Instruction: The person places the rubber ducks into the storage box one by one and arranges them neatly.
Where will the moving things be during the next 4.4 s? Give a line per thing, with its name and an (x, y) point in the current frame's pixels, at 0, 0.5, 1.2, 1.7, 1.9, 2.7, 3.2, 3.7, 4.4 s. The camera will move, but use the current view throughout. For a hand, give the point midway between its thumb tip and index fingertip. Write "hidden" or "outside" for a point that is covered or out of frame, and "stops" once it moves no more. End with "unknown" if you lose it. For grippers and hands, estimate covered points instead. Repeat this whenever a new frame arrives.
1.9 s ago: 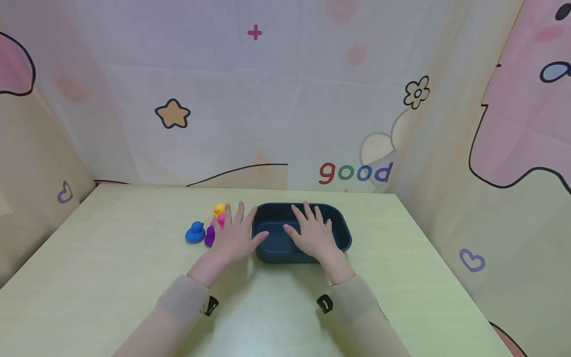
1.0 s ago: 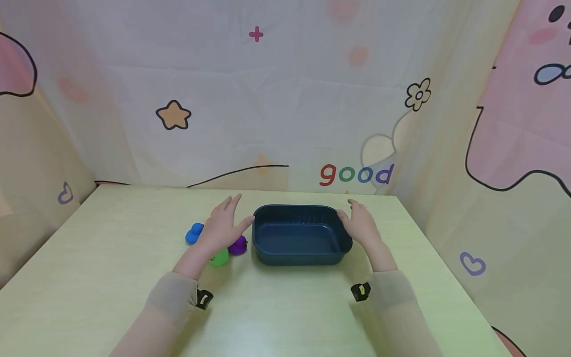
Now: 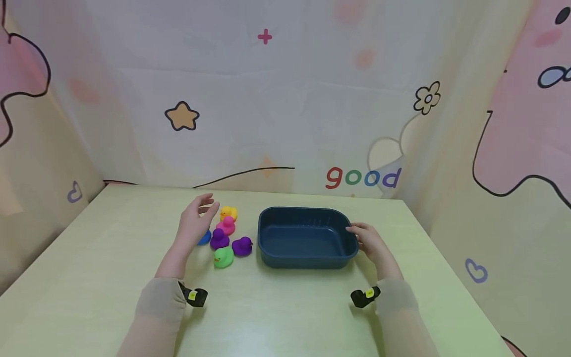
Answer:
left hand: (223, 198) (207, 200) (205, 209) (211, 217) (213, 219) (213, 226) stops

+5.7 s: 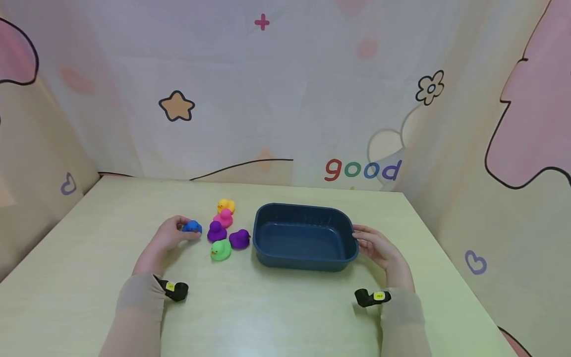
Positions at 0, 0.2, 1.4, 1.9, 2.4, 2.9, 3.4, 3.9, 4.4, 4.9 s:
blue rubber duck: (192, 229) (190, 227) (214, 209) (251, 204) (295, 209) (324, 220) (331, 226) (332, 232) (330, 234) (328, 235)
left hand: (206, 226) (204, 223) (225, 205) (259, 203) (300, 206) (327, 218) (334, 225) (334, 231) (331, 231) (315, 217)

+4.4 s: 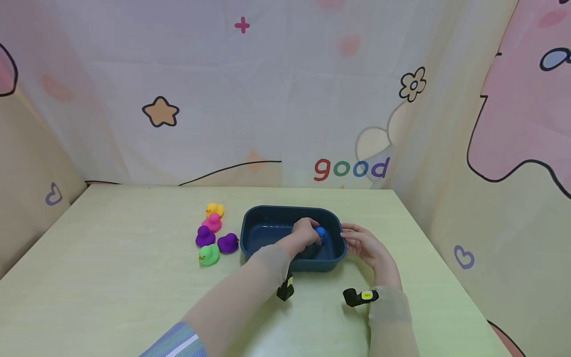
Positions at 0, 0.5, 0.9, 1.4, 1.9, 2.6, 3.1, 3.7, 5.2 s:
yellow rubber duck: (215, 210) (215, 210) (215, 210) (215, 210) (215, 210) (215, 210) (215, 210) (213, 208) (204, 196)
left hand: (321, 231) (304, 218) (263, 192) (221, 182) (217, 196) (220, 206) (224, 207) (221, 206) (215, 193)

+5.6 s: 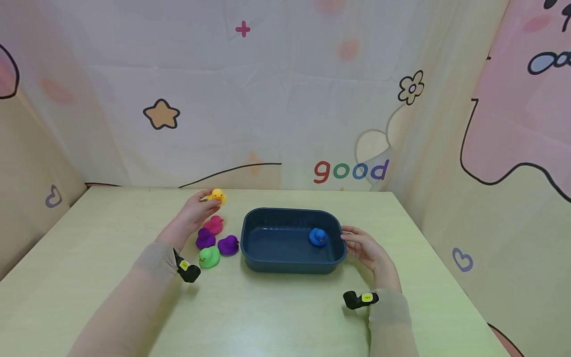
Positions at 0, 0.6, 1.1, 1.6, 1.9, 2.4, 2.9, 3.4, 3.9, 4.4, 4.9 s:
yellow rubber duck: (217, 197) (248, 198) (275, 207) (295, 223) (297, 227) (299, 234) stops
left hand: (226, 195) (255, 196) (281, 205) (300, 220) (302, 224) (303, 231) (302, 232) (303, 230) (282, 211) (249, 194) (228, 199)

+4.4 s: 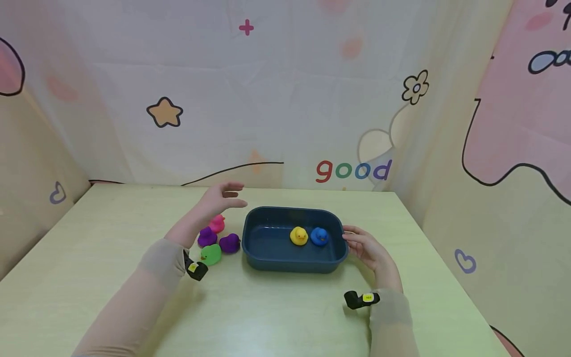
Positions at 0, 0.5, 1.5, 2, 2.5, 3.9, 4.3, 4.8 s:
pink rubber duck: (217, 224) (217, 224) (217, 224) (216, 221) (207, 216) (194, 222) stops
left hand: (251, 193) (230, 197) (229, 216) (228, 219) (220, 211) (206, 211) stops

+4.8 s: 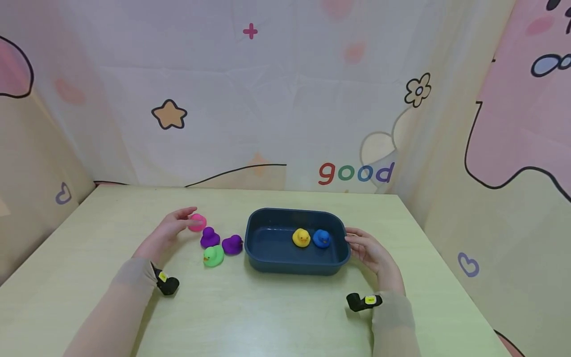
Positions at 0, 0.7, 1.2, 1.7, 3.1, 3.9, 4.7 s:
pink rubber duck: (197, 223) (197, 222) (196, 218) (190, 212) (252, 207) (281, 224) (283, 234)
left hand: (209, 212) (208, 218) (208, 215) (203, 209) (261, 205) (289, 222) (290, 231)

